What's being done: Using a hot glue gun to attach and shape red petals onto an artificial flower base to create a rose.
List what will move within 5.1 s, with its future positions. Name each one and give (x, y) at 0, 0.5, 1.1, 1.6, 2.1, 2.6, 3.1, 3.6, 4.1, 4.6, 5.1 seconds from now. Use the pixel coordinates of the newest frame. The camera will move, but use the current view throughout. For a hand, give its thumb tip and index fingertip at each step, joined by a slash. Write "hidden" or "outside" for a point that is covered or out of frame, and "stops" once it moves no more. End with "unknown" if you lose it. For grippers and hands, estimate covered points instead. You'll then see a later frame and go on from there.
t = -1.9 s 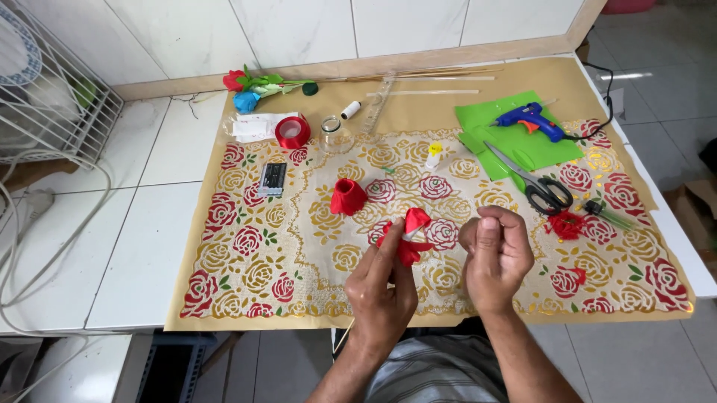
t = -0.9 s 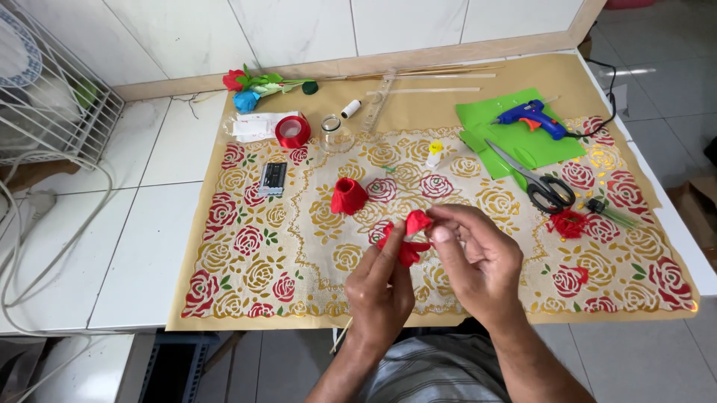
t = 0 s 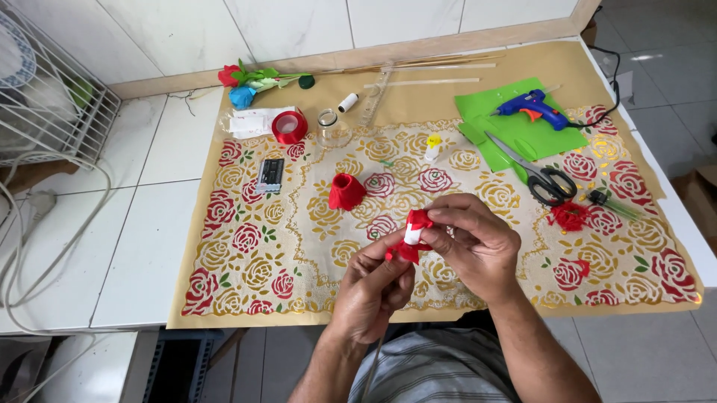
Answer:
red and white rosebud on a stick: (412, 236) (396, 226) (411, 208) (443, 193) (411, 190) stops
red ribbon roll: (289, 127) (289, 127) (289, 127) (289, 127) (289, 127) (294, 123) (307, 134) (422, 288) (452, 302) (460, 308) (454, 314)
left hand: (408, 257)/(413, 227) (394, 247)/(395, 217) (405, 224)/(407, 198) (428, 210)/(412, 169) (397, 221)/(386, 181) (297, 141)/(295, 114) (308, 163)/(265, 114) (424, 317)/(403, 273) (468, 329)/(448, 265) (480, 326)/(470, 286) (463, 322)/(453, 268)
right hand: (426, 234)/(431, 216) (486, 164)/(481, 154) (536, 118)/(542, 109) (528, 163)/(526, 148) (566, 148)/(562, 139) (606, 182)/(602, 174) (481, 210)/(471, 189) (442, 301)/(428, 261) (460, 277)/(453, 271) (460, 254)/(463, 271) (546, 194)/(551, 180)

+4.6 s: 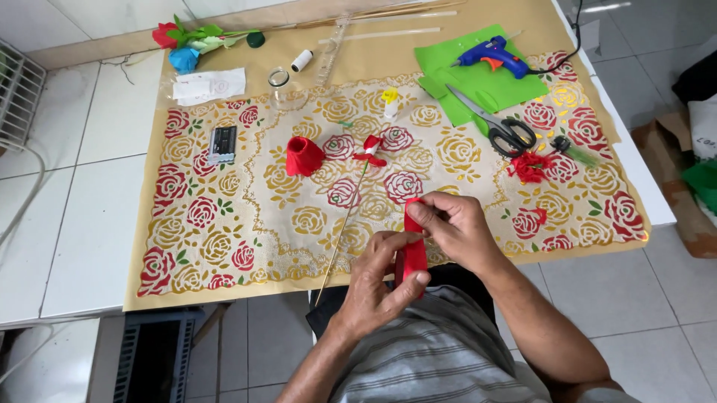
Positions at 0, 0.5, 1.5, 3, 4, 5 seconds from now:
red ribbon roll: (410, 261) (402, 266) (355, 275) (369, 308) (217, 135) (239, 117)
black-handled scissors: (494, 123) (496, 122) (477, 263) (423, 304) (522, 161) (529, 158)
left hand: (427, 276)/(420, 238) (411, 273)/(404, 222) (363, 294)/(359, 223) (379, 339)/(394, 260) (246, 140)/(200, 102) (360, 242)/(370, 232)
right hand: (410, 207)/(415, 225) (502, 143)/(506, 128) (488, 297)/(476, 268) (452, 344)/(445, 319) (521, 197)/(546, 190) (369, 242)/(365, 225)

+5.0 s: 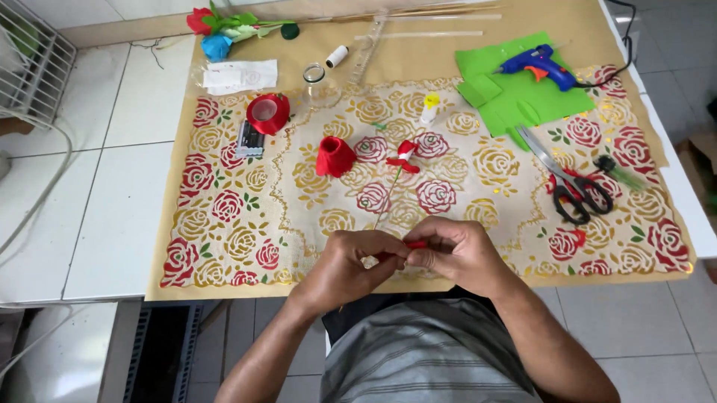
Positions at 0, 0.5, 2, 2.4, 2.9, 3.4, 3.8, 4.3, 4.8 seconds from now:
red and white rosebud on a stick: (404, 157) (406, 155) outside outside outside outside outside stops
blue hot glue gun: (534, 60) (534, 60) outside outside outside outside outside outside outside
short red ribbon strip: (416, 244) (469, 191) stops
left hand: (400, 258)/(412, 249) (398, 187)/(389, 185) (522, 26)/(523, 28) (534, 29)/(532, 24) (530, 32)/(529, 26) (528, 29)/(528, 24) (531, 30)/(531, 23) (534, 30)/(534, 31) (534, 27)/(536, 34)
right hand: (405, 257)/(402, 238) (509, 152)/(509, 140) (647, 29)/(663, 6) (631, 38)/(658, 27) (633, 30)/(665, 23) (632, 29)/(662, 24) (629, 29)/(656, 26) (633, 32)/(660, 27) (618, 52)/(645, 17)

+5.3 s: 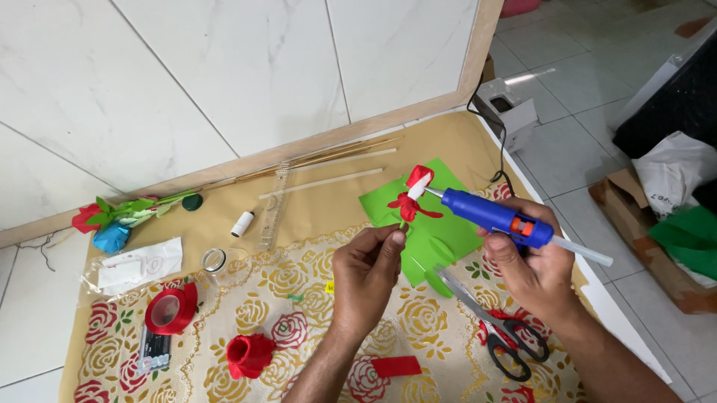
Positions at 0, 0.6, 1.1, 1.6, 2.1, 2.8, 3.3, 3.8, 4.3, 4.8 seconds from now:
blue hot glue gun: (496, 217) (494, 221) (496, 223) (494, 225) stops
right hand: (492, 244)/(500, 209) (489, 248)/(499, 213) (490, 250)/(501, 216) (486, 254)/(498, 220) (487, 253)/(503, 220) (491, 250)/(508, 217) (484, 254)/(499, 224) (485, 255)/(505, 222) stops

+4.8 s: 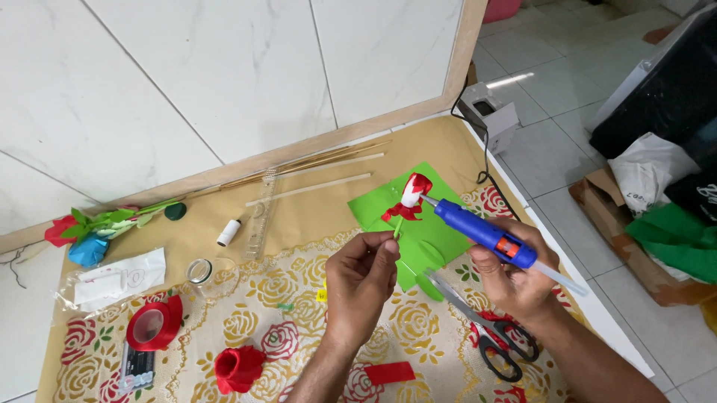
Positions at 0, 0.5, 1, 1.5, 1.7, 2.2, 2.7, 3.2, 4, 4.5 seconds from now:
right hand: (476, 258)/(492, 226) (473, 257)/(488, 226) (480, 256)/(497, 226) (483, 261)/(492, 230) (481, 262)/(494, 230) (476, 265)/(490, 231) (476, 266)/(489, 232) (476, 261)/(493, 227) (475, 265)/(490, 229) (489, 239)/(488, 230)

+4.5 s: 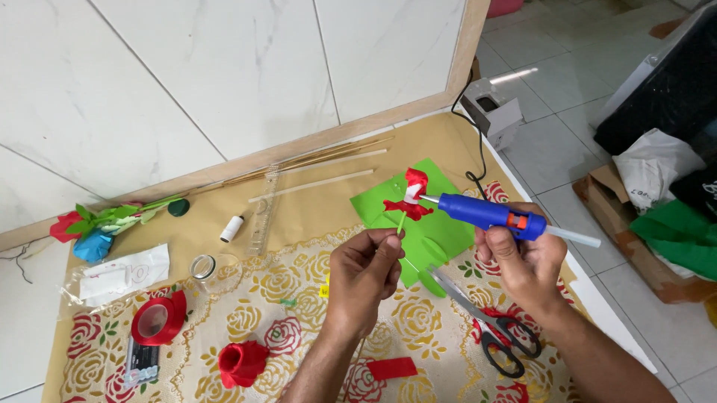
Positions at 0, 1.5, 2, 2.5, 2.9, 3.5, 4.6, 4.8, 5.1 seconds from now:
right hand: (492, 234)/(491, 225) (490, 238)/(495, 219) (483, 242)/(490, 220) (483, 248)/(489, 222) (485, 244)/(492, 223) (481, 252)/(488, 223) (496, 236)/(492, 220) (501, 227)/(489, 214) (485, 238)/(484, 221)

